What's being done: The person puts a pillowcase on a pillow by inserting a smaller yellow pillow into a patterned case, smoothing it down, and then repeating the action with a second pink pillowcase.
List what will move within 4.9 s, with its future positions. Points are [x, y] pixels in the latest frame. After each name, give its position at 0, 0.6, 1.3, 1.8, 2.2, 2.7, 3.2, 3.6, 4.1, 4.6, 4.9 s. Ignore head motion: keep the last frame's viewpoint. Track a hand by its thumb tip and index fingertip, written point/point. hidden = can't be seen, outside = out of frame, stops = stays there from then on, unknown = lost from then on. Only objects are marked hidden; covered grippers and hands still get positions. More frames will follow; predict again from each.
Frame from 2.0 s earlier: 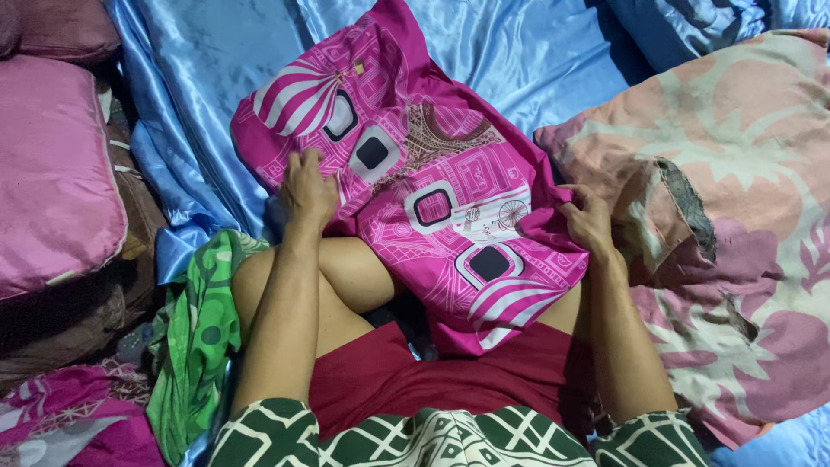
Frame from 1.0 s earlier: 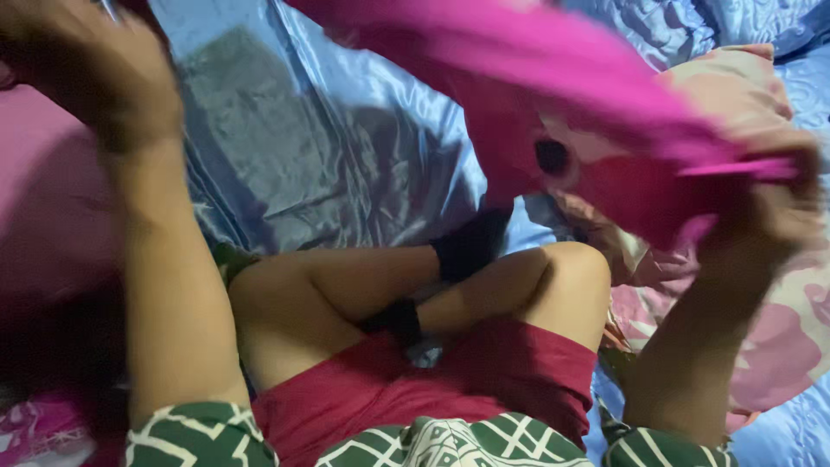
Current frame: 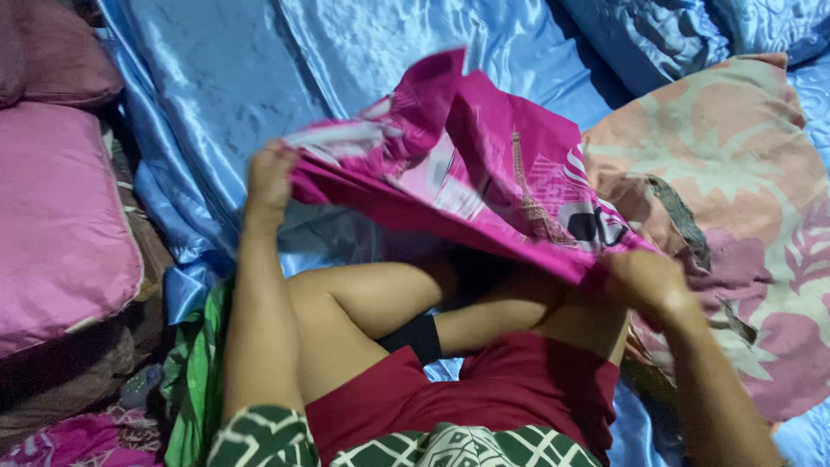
pink Eiffel Tower pillowcase: [467, 175] [421, 157] [433, 170] [472, 224] [467, 217] [462, 214] [451, 212] [449, 209] [417, 166] [411, 161] [406, 150]
peach floral pillow with fuzzy yellow insert: [713, 227] [713, 227] [713, 227] [713, 227] [713, 227] [713, 227] outside outside [759, 343] [698, 328] [726, 320]
left hand: [300, 158]/[303, 151] [434, 342]/[439, 304] [371, 266]/[364, 253] [446, 296]/[438, 275] [441, 294]/[439, 259] [433, 263]/[427, 233] [438, 261]/[433, 243] [434, 256]/[431, 241] [437, 259]/[436, 242] [435, 248]/[440, 239] [464, 234]/[466, 219]
right hand: [602, 277]/[602, 259] [580, 36]/[581, 22] [535, 275]/[520, 263] [640, 290]/[642, 260] [632, 273]/[676, 222] [602, 207]/[624, 170] [612, 178]/[620, 165] [773, 205]/[787, 189] [618, 365]/[576, 332] [548, 182]/[565, 185] [555, 169]/[555, 156]

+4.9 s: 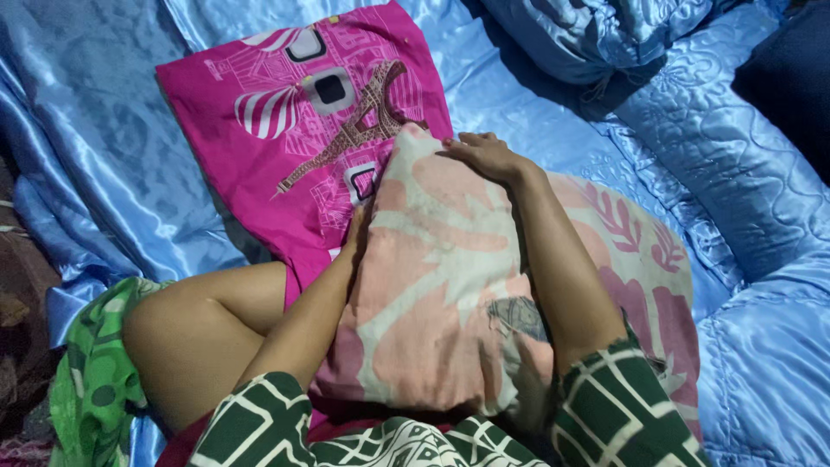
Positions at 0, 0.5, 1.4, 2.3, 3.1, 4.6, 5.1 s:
pink Eiffel Tower pillowcase: [311, 143] [312, 146] [304, 147] [343, 119] [317, 176] [322, 180] [319, 161]
peach floral pillow with fuzzy yellow insert: [499, 285] [500, 280] [494, 289] [503, 295] [491, 295] [500, 262] [519, 262]
left hand: [384, 223]/[386, 209] [361, 221]/[366, 206] [363, 188]/[369, 174] [373, 195]/[379, 174] [341, 278]/[332, 266] [379, 228]/[378, 229] [348, 193]/[339, 176]
right hand: [444, 148]/[453, 136] [441, 149]/[459, 155] [463, 163]/[476, 178] [464, 155]/[472, 163] [422, 329]/[405, 296] [450, 163]/[432, 118] [407, 235]/[390, 187]

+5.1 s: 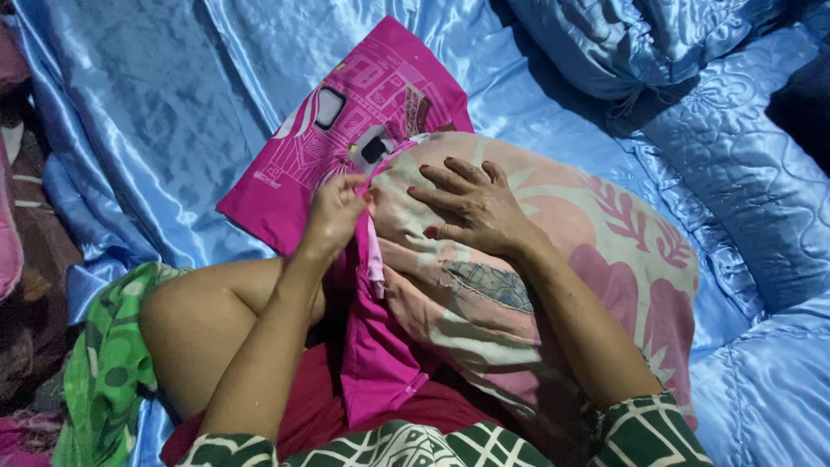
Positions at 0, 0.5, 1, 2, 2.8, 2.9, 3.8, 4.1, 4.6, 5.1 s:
pink Eiffel Tower pillowcase: [344, 162] [371, 171] [359, 167] [294, 182] outside outside [248, 113] [285, 79] [328, 48] [320, 69]
peach floral pillow with fuzzy yellow insert: [538, 279] [550, 274] [538, 279] [523, 337] [550, 201] [522, 164] [485, 197] [472, 184] [487, 144] [496, 124]
left hand: [369, 196]/[362, 179] [443, 226]/[441, 207] [430, 250]/[412, 223] [341, 195]/[325, 176] outside/[249, 9] [209, 3]/[201, 15] [322, 176]/[328, 174] [286, 200]/[249, 178] [345, 150]/[346, 149] [360, 191]/[329, 179]
right hand: [427, 242]/[413, 194] [504, 176]/[487, 161] [542, 167]/[551, 179] [460, 250]/[495, 258] [505, 182]/[537, 210] [399, 160]/[418, 169] [312, 203]/[313, 196] [369, 128]/[380, 112] [381, 186]/[375, 137] [389, 94]/[391, 61]

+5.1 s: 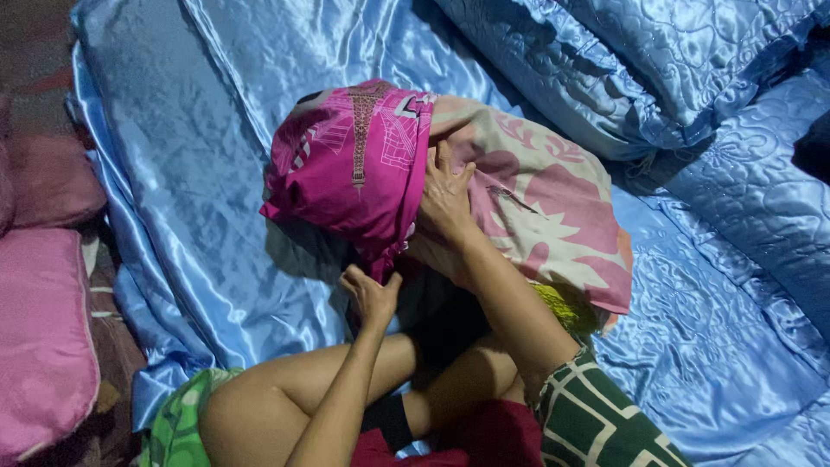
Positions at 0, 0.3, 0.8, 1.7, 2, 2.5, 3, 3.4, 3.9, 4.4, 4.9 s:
pink Eiffel Tower pillowcase: [350, 169] [353, 179] [244, 120] [199, 236] [233, 234] [271, 214] [393, 180] [385, 179] [417, 184] [439, 184] [419, 180]
peach floral pillow with fuzzy yellow insert: [519, 208] [522, 220] [447, 291] [394, 292] [405, 298] [434, 315] [441, 324] [432, 325] [405, 355] [424, 347] [438, 351]
left hand: [393, 272]/[363, 264] [399, 282]/[398, 292] [368, 252]/[365, 232] [290, 235]/[289, 236] [351, 281]/[351, 282] [348, 324]/[350, 326] [362, 250]/[354, 258] [431, 223]/[426, 195] [515, 265]/[511, 267] [357, 214]/[357, 213] [338, 251]/[340, 238]
right hand: [415, 186]/[414, 157] [432, 278]/[429, 236] [353, 194]/[345, 147] [348, 288]/[335, 248] [348, 266]/[346, 235] [389, 179]/[383, 165] [510, 223]/[505, 211] [513, 245]/[505, 237] [469, 297]/[480, 275] [523, 316]/[541, 274] [381, 352]/[372, 281]

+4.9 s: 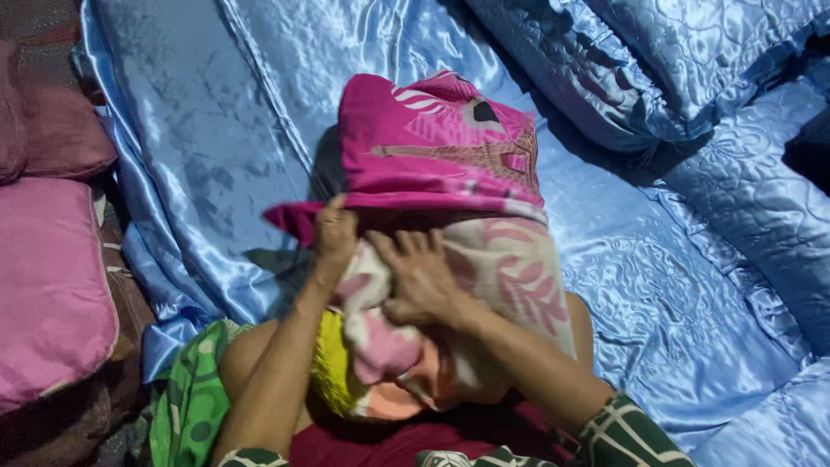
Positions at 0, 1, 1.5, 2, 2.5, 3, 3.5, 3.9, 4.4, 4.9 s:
pink Eiffel Tower pillowcase: [434, 149] [399, 131] [391, 140] [386, 149] [422, 164] [433, 128] [464, 127] [490, 159] [513, 171] [515, 191]
peach floral pillow with fuzzy yellow insert: [447, 311] [426, 294] [445, 300] [431, 297] [446, 306] [403, 296] [382, 248] [405, 259] [383, 268] [389, 244]
left hand: [351, 214]/[353, 202] [301, 195]/[310, 179] [370, 225]/[368, 226] [369, 233]/[375, 216] [389, 263]/[389, 242] [437, 307]/[433, 274] [374, 197]/[362, 166] [414, 219]/[404, 179] [388, 381]/[362, 364] [375, 276]/[385, 267]
right hand: [393, 310]/[386, 243] [362, 222]/[352, 206] [367, 205]/[361, 190] [429, 222]/[423, 196] [520, 218]/[527, 205] [447, 199]/[452, 183] [468, 264]/[463, 263] [478, 303]/[477, 294] [458, 282]/[454, 257] [442, 302]/[441, 217]

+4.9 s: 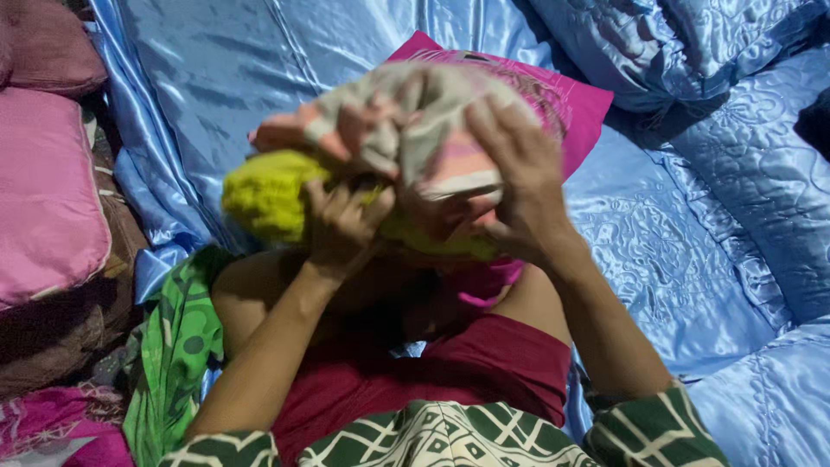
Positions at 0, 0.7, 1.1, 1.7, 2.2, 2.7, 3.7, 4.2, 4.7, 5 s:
pink Eiffel Tower pillowcase: [532, 104] [488, 219] [483, 224] [511, 117] [514, 136] [514, 134] [490, 126] [481, 120] [475, 127] [480, 122]
peach floral pillow with fuzzy yellow insert: [396, 162] [428, 96] [423, 101] [395, 189] [385, 210] [380, 209] [372, 208] [372, 208] [371, 215] [391, 201]
left hand: [378, 200]/[388, 191] [445, 235]/[442, 225] [463, 245]/[454, 232] [509, 319]/[505, 306] [491, 312]/[487, 302] [451, 265]/[453, 235] [403, 288]/[393, 280] [377, 299]/[362, 279] [363, 306]/[345, 301] [359, 293]/[351, 264]
right hand: [444, 222]/[453, 128] [526, 47]/[510, 13] [526, 58]/[505, 17] [439, 241]/[431, 205] [457, 238]/[417, 247] [517, 243]/[516, 231] [455, 262]/[452, 243] [437, 314]/[413, 305] [353, 265]/[321, 246] [425, 238]/[401, 223]

